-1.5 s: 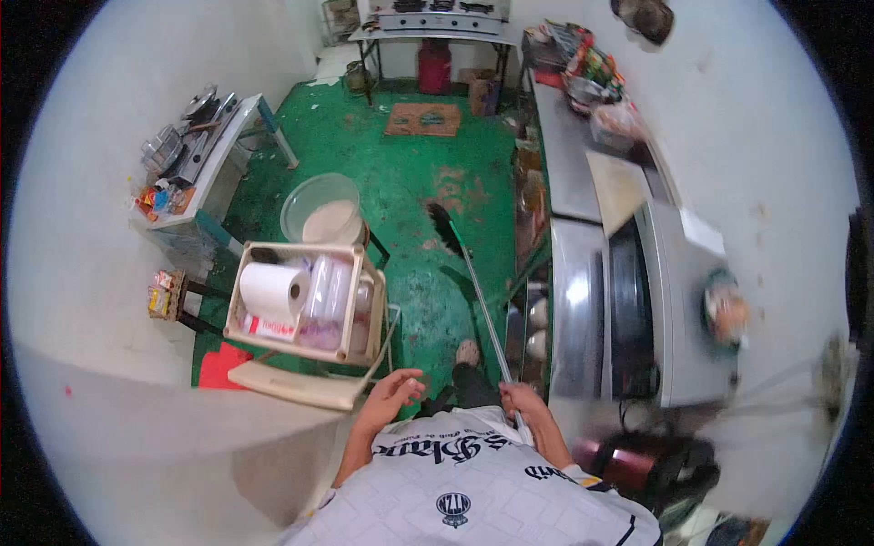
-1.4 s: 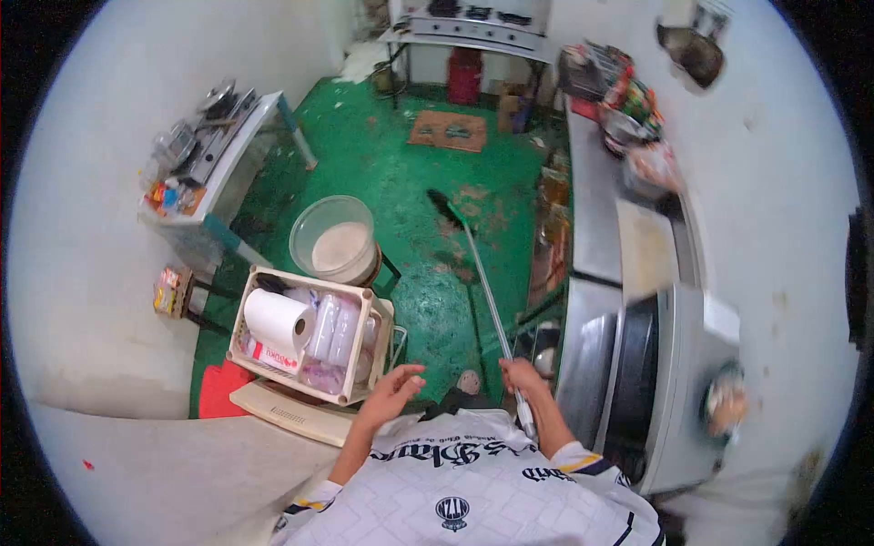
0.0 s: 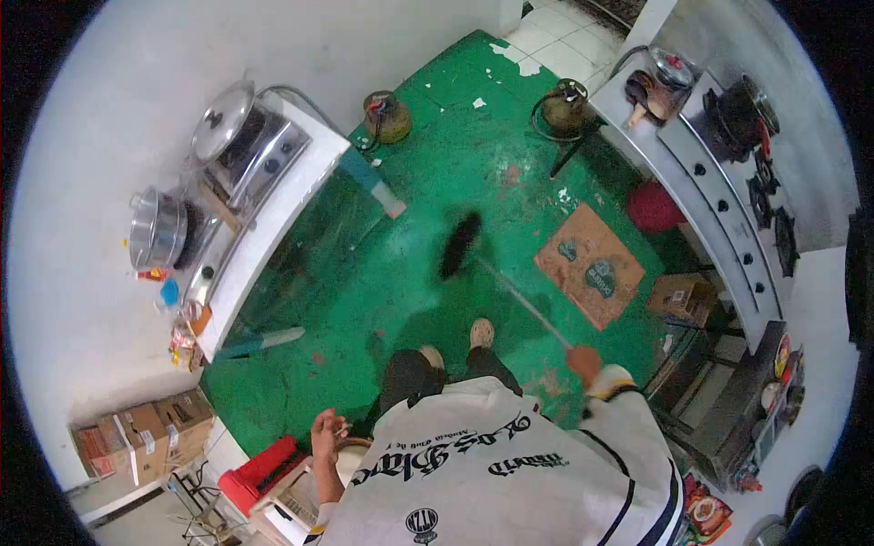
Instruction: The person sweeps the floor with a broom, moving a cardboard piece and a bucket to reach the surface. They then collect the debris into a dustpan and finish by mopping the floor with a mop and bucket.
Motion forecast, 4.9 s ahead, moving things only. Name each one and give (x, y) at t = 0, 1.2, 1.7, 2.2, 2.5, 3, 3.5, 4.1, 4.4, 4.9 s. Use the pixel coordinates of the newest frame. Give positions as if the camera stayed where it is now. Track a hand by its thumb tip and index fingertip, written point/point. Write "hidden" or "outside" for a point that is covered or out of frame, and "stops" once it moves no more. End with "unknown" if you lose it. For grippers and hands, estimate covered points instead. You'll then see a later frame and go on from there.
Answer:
green broom with metal handle: (516, 293) (441, 87) (475, 123) (497, 120) (481, 219) (496, 235) (484, 371) (565, 382) (616, 305) (606, 316)
left hand: (333, 414)/(337, 412) (320, 173)/(323, 183) (334, 175)/(334, 186) (350, 148)/(350, 156) (341, 162)/(344, 169) (338, 185)/(340, 191) (409, 221)/(410, 224) (545, 240)/(541, 242) (557, 252)/(552, 252) (551, 250)/(546, 246)
right hand: (564, 348)/(571, 354) (464, 125)/(472, 129) (499, 167)/(504, 171) (498, 170)/(503, 176) (452, 281)/(459, 290) (455, 285)/(456, 290) (399, 427)/(392, 434) (479, 419)/(479, 424) (582, 357)/(577, 362) (582, 364)/(580, 368)

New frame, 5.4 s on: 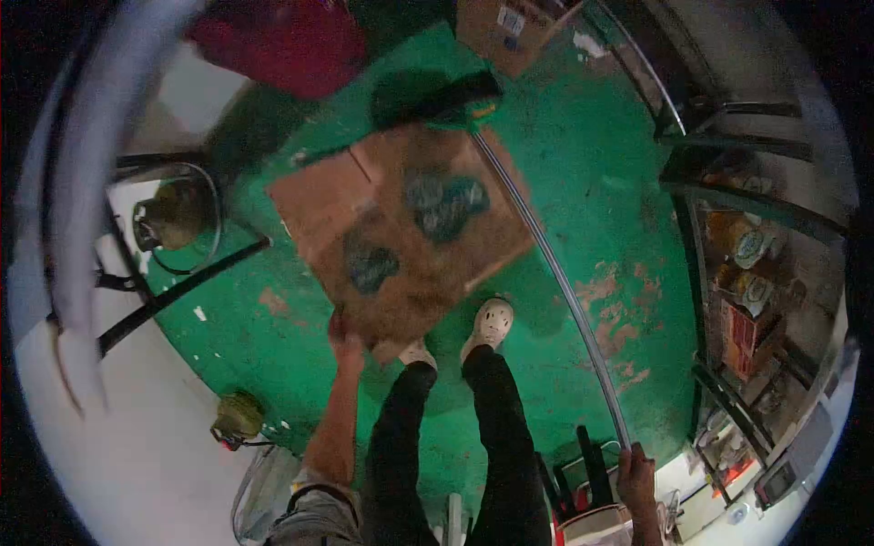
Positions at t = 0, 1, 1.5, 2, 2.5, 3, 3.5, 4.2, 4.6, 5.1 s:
green broom with metal handle: (560, 273) (360, 311) (610, 330) (650, 349) (646, 383) (710, 278) (748, 281) (713, 289) (665, 427) (674, 380)
flat cardboard piece: (403, 232) (243, 407) (258, 316) (376, 166) (386, 165) stops
left hand: (347, 313)/(343, 302) (228, 497)/(234, 502) (217, 419)/(210, 411) (471, 182)/(444, 166) (336, 491)/(332, 479) (298, 538)/(293, 521) outside/(284, 541) outside outside outside
right hand: (623, 453)/(630, 450) (517, 428)/(531, 415) (665, 498)/(670, 493) (627, 532)/(635, 527) (631, 527)/(630, 526) (683, 434)/(679, 427) (712, 423)/(700, 423) (669, 430)/(662, 425) (618, 528)/(618, 525) (625, 484)/(621, 475)

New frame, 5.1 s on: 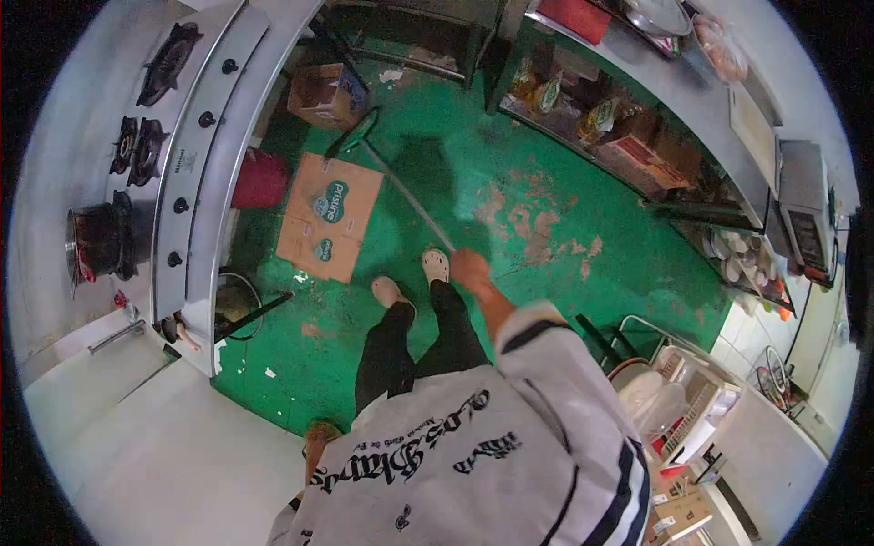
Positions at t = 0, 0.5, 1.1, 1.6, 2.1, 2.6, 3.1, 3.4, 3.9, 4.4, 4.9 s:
green broom with metal handle: (407, 197) (573, 303) (438, 413) (578, 335) (647, 345) (515, 249) (583, 217) (599, 235) (606, 292) (646, 331) (551, 282)
left hand: (325, 435)/(327, 432) (368, 461)/(371, 457) (435, 509)/(431, 504) (473, 503)/(474, 501) (467, 482)/(468, 479) (394, 450)/(397, 449) (414, 414)/(405, 417) (426, 394)/(415, 396) (424, 388)/(413, 386) (421, 388)/(414, 382) (424, 359)/(418, 349)
right hand: (464, 269)/(470, 270) (599, 369)/(603, 368) (514, 422)/(520, 413) (637, 356)/(643, 351) (688, 397)/(693, 395) (561, 310)/(565, 309) (577, 270)/(576, 274) (572, 283)/(570, 285) (586, 372)/(583, 379) (621, 407)/(616, 414) (586, 332)/(585, 332)

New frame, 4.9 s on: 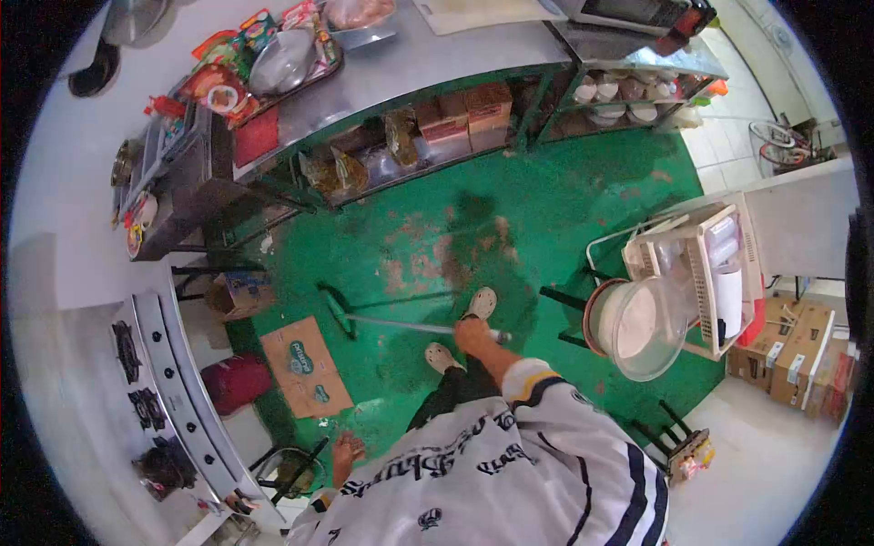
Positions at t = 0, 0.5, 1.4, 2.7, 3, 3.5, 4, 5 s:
green broom with metal handle: (399, 325) (612, 214) (418, 314) (582, 177) (588, 172) (576, 194) (567, 200) (632, 183)
small yellow strip: hidden hidden hidden outside outside (634, 98) hidden hidden
left hand: (352, 439)/(352, 433) (336, 357)/(335, 353) (341, 175)/(343, 180) outside outside (623, 95)/(614, 91) (537, 104)/(530, 105) (516, 86)/(514, 88)
right hand: (470, 334)/(473, 333) (671, 244)/(674, 250) (341, 378)/(337, 388) (547, 225)/(542, 239) (556, 206)/(547, 210) (531, 238)/(527, 250) (514, 225)/(509, 234) (591, 198)/(587, 202)

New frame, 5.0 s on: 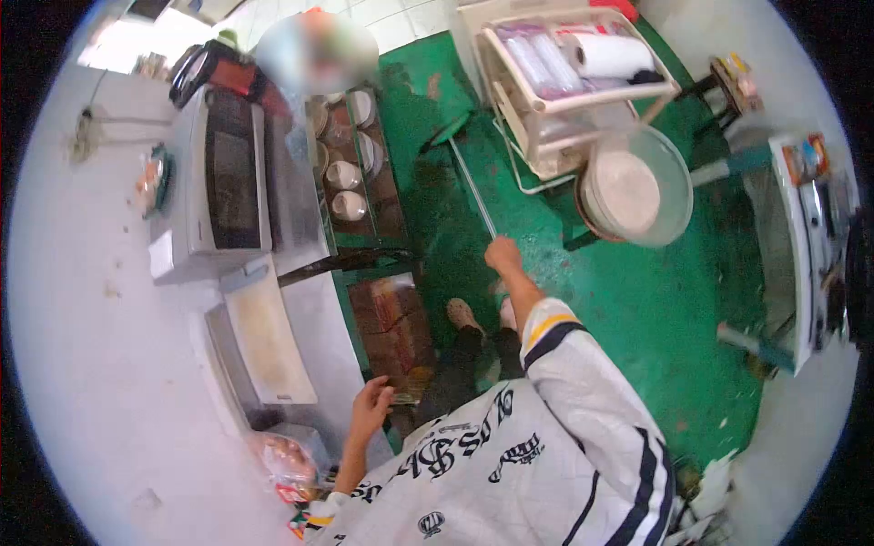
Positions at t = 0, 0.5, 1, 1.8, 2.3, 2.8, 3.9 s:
green broom with metal handle: (472, 188) (563, 407) (624, 394) (579, 326) (573, 330) (579, 329) (590, 375)
left hand: (390, 389)/(388, 379) (530, 411)/(536, 404) (573, 450)/(582, 440) (582, 364)/(586, 357) (578, 371)/(576, 366) (584, 365)/(581, 362) (612, 419)/(608, 414)
right hand: (496, 252)/(498, 252) (584, 505)/(590, 506) (603, 465)/(601, 470) (594, 401)/(592, 400) (574, 408)/(573, 410) (583, 402)/(582, 405) (620, 457)/(624, 444)

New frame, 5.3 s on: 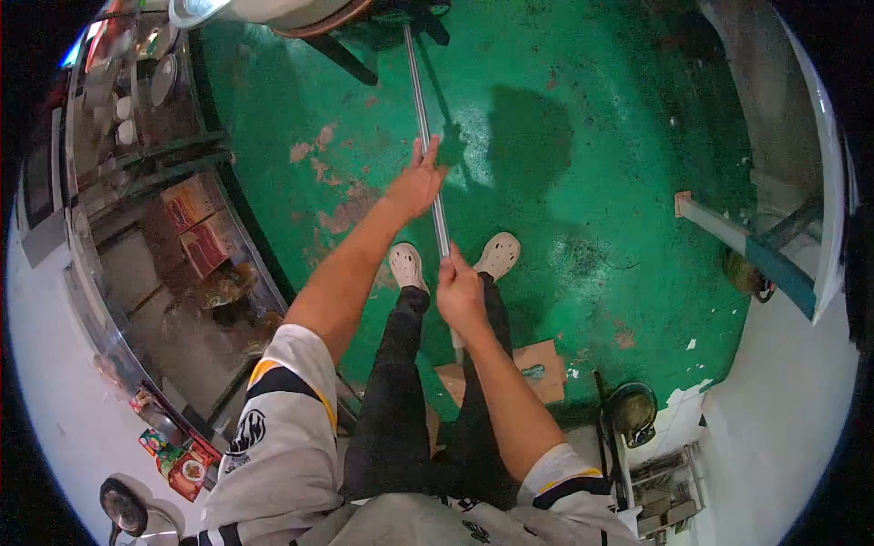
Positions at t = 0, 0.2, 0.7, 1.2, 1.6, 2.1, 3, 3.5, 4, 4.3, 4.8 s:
green broom with metal handle: (423, 134) (423, 167) (424, 188) (419, 263) (239, 237) (326, 249) (591, 232) (523, 295) (501, 75) (512, 117) outside
clear plastic bucket with white contents: (273, 11) (273, 11) (273, 11) (273, 11) (273, 11) (273, 11) (273, 11) (273, 11) outside outside outside
round brown stool with black legs: (348, 27) (348, 27) (348, 27) (348, 27) (348, 27) (348, 27) (348, 27) (348, 27) (387, 9) stops
left hand: (437, 183)/(437, 176) (454, 232)/(452, 223) (472, 257)/(466, 242) (460, 391)/(458, 380) (286, 255)/(271, 237) (390, 302)/(387, 291) (573, 253)/(575, 211) (240, 90)/(260, 97) (233, 29)/(262, 15) (241, 20)/(266, 10) (250, 16)/(261, 15)
right hand: (449, 262)/(454, 245) (482, 309)/(488, 286) (497, 355)/(494, 342) (498, 482)/(503, 458) (309, 322)/(310, 297) (422, 394)/(424, 364) (691, 399)/(699, 370) (546, 471)/(556, 453) (510, 258)/(525, 245) (518, 341)/(536, 320) outside

